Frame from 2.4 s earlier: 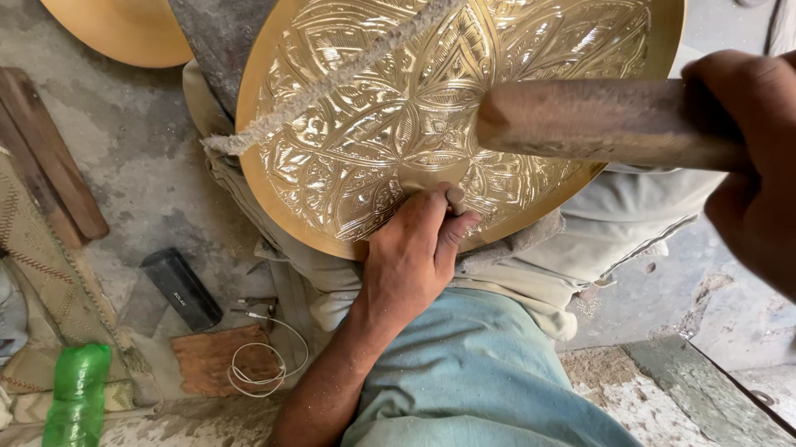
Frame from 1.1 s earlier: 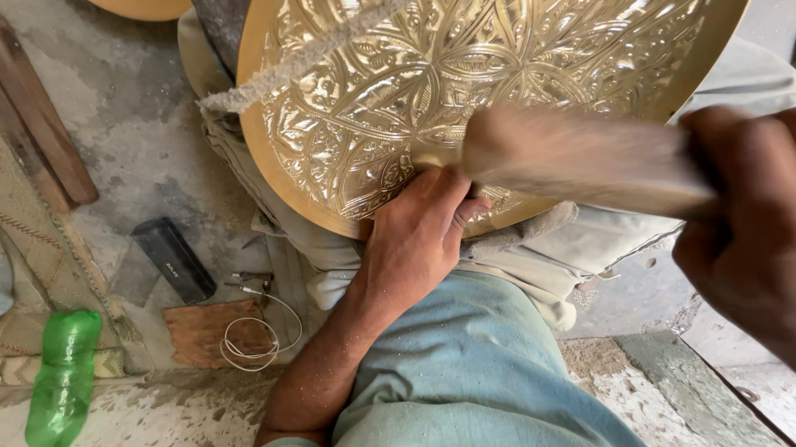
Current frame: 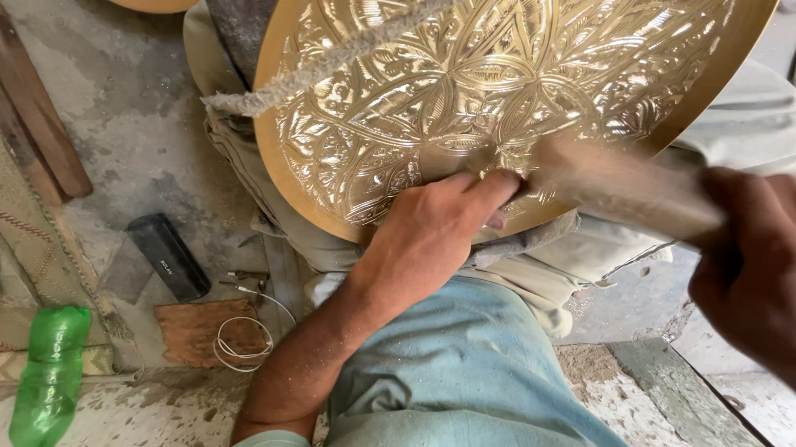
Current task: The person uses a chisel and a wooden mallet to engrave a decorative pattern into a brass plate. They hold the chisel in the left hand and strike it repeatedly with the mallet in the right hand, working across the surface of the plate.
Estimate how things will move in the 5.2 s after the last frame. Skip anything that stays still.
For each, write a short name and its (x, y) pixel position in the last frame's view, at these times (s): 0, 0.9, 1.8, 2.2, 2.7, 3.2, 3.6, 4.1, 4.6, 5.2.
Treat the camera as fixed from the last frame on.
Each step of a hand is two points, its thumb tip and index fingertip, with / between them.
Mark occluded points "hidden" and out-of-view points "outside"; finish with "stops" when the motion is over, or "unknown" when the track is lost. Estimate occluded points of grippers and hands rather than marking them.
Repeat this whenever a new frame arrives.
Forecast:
wooden mallet stick: (678, 205) (715, 153) (747, 235) (756, 171) (751, 162) outside (734, 68) (745, 97) outside (722, 124)
wooden-handled chisel: (512, 190) (491, 181) (187, 229) (229, 229) (423, 121) (458, 97) (481, 101) (502, 106) (499, 127) (503, 133)
left hand: (485, 202)/(508, 181) (486, 208)/(477, 175) (229, 221)/(181, 213) (255, 228)/(218, 204) (455, 138)/(437, 109) (493, 117)/(472, 84) (501, 130)/(486, 95) (512, 137)/(516, 87) (505, 149)/(516, 110) (503, 157)/(515, 113)
right hand: (726, 235)/(713, 180) (717, 200)/(707, 139) (710, 206)/(750, 170) (692, 178)/(740, 164) (680, 168)/(722, 157) (754, 169)/outside (750, 119)/outside (725, 170)/(753, 126) (737, 162)/outside (701, 178)/(757, 142)

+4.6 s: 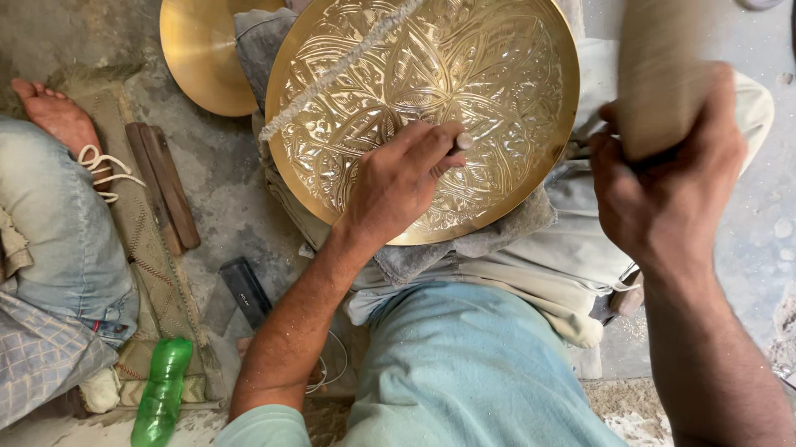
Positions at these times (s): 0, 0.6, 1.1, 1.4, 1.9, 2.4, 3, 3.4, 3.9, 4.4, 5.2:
wooden mallet stick: (659, 87) (609, 107) (573, 151) (590, 151) (661, 128) (704, 173) (699, 144) (699, 145) (692, 148) (685, 155) (616, 144)
wooden-handled chisel: (455, 145) (457, 149) (457, 150) (463, 149) (466, 154) (204, 226) (243, 221) (271, 218) (308, 214) (435, 139) (461, 148)
left hand: (465, 161)/(463, 131) (463, 167)/(460, 133) (463, 160)/(473, 137) (466, 161)/(473, 134) (464, 169)/(468, 134) (220, 210)/(196, 214) (328, 239)/(321, 223) (315, 244)/(303, 221) (314, 232)/(307, 193) (454, 162)/(442, 124) (455, 166)/(467, 134)
right hand: (617, 130)/(642, 94) (621, 153)/(628, 112) (602, 158)/(614, 111) (623, 170)/(632, 133) (620, 163)/(662, 131) (650, 184)/(687, 168) (640, 181)/(670, 162) (637, 183)/(669, 162) (632, 185)/(665, 167) (629, 202)/(672, 165) (645, 197)/(646, 139)

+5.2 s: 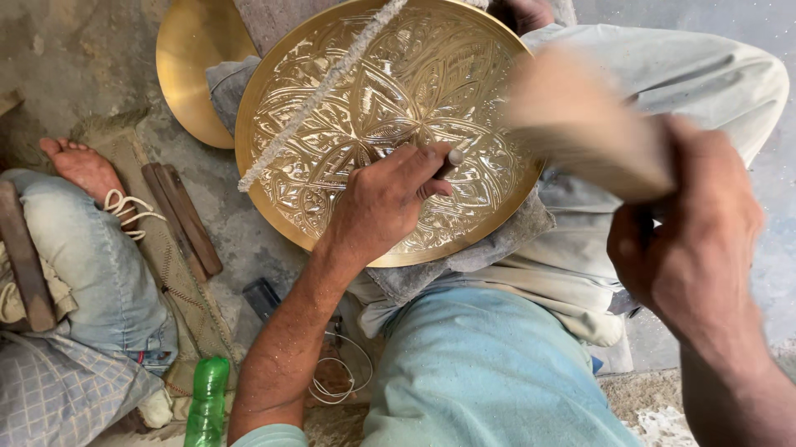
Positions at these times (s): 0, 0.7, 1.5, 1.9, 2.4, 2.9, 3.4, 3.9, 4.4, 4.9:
wooden mallet stick: (609, 143) (686, 135) (581, 184) (673, 152) (608, 175) (578, 207) (666, 119) (547, 63) (522, 83) (528, 79)
wooden-handled chisel: (446, 164) (454, 168) (447, 192) (457, 183) (454, 190) (446, 202) (348, 170) (384, 152) (380, 164) (377, 173)
left hand: (444, 181)/(450, 150) (441, 186)/(458, 155) (433, 196)/(458, 167) (427, 198)/(458, 172) (423, 205)/(456, 177) (431, 207)/(447, 183) (372, 171)/(354, 161) (387, 162)/(381, 134) (389, 171)/(372, 142) (395, 175)/(371, 151)
right hand: (648, 196)/(640, 137) (621, 193)/(643, 135) (605, 205)/(613, 149) (614, 217)/(619, 180) (611, 218)/(607, 172) (609, 230)/(612, 177) (641, 199)/(666, 138) (626, 111)/(586, 73) (594, 91)/(535, 52) (605, 97)/(562, 64)

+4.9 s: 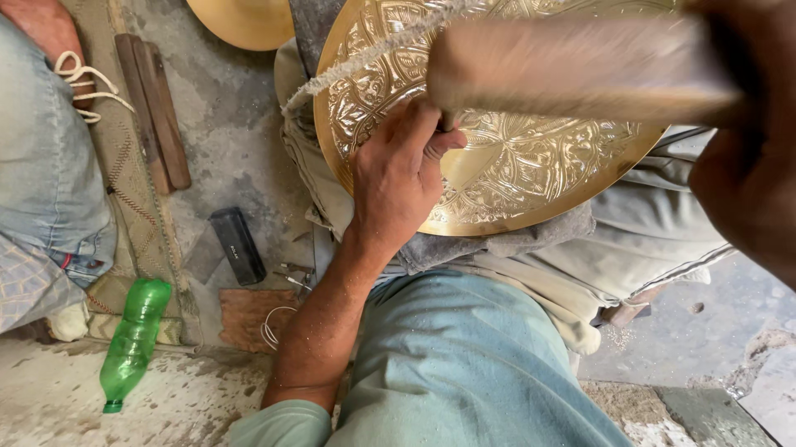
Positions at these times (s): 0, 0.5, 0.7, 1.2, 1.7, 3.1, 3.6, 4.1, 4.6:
wooden mallet stick: (647, 68) (647, 52) (641, 72) (630, 80) (610, 75) (584, 116) (575, 131) (569, 150) (590, 178)
wooden-handled chisel: (446, 123) (446, 119) (444, 130) (438, 141) (435, 142) (437, 168) hidden hidden hidden
left hand: (462, 131)/(452, 95) (459, 133)/(446, 112) (461, 136)/(445, 113) (455, 143)/(441, 127) (457, 146)/(436, 143) (456, 165)/(434, 164) (452, 177)/(436, 167) (449, 186)/(436, 174) (452, 182)/(434, 165)
right hand: (721, 111)/(697, 62) (714, 95)/(684, 28) (717, 94)/(686, 25) (708, 102)/(671, 22) (688, 97)/(652, 18) (692, 131)/(620, 26) (695, 171)/(621, 67) (675, 182)/(594, 81) (661, 182)/(623, 132)

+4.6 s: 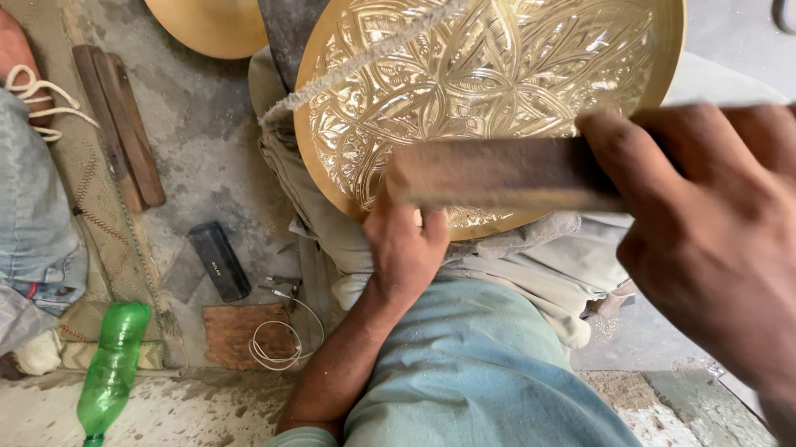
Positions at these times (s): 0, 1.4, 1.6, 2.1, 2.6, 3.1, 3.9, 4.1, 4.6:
wooden mallet stick: (572, 174) (719, 185) (717, 186) (709, 191) (689, 198) (693, 180) (685, 158) (656, 165) (682, 161)
wooden-handled chisel: hidden (224, 202) (229, 201) (240, 197) (521, 97) (514, 117) (522, 123) (517, 126) (517, 130)
left hand: (436, 183)/(417, 167) (237, 175)/(220, 181) (332, 224)/(322, 226) (257, 184)/(237, 171) (512, 118)/(538, 75) (496, 124)/(539, 93) (495, 128)/(540, 104) (487, 133)/(537, 110) (482, 136)/(534, 110)
right hand: (640, 174)/(602, 127) (664, 204)/(668, 190) (663, 202)/(667, 189) (659, 202)/(663, 190) (638, 222)/(667, 203) (695, 206)/(752, 145) (649, 206)/(702, 160) (650, 208)/(699, 151) (645, 211)/(712, 158)

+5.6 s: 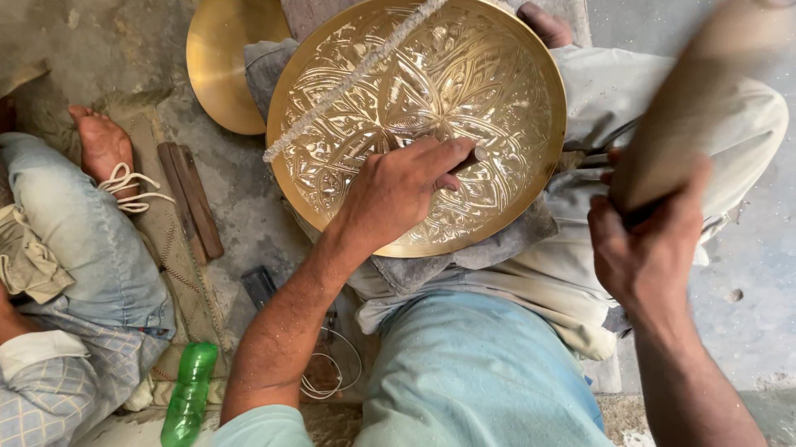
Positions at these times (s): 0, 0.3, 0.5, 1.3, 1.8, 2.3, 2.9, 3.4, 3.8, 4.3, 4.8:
wooden mallet stick: (678, 130) (585, 173) (633, 147) (580, 178) (592, 104) (451, 87) (461, 88) (448, 99) (465, 118) (465, 119) (474, 131)
wooden-handled chisel: (468, 160) (457, 170) (463, 167) (441, 184) (356, 164) (375, 164) (372, 161) (377, 172) (378, 187) (388, 185) hidden
left hand: (449, 176)/(470, 145) (451, 177)/(469, 149) (449, 177)/(468, 151) (433, 191)/(440, 169) (380, 163)/(365, 157) (392, 163)/(377, 154) (390, 162)/(375, 159) (398, 167)/(382, 166) (400, 170)/(385, 167) (404, 177)/(389, 171) (401, 182)/(389, 170)
right hand: (617, 199)/(633, 148) (607, 202)/(616, 144) (606, 190)/(607, 147) (629, 209)/(605, 155) (627, 158)/(625, 93) (547, 115)/(476, 52) (535, 80)/(470, 24) (528, 97)/(439, 24) (551, 107)/(473, 37) (567, 128)/(459, 48) (567, 124)/(485, 74)

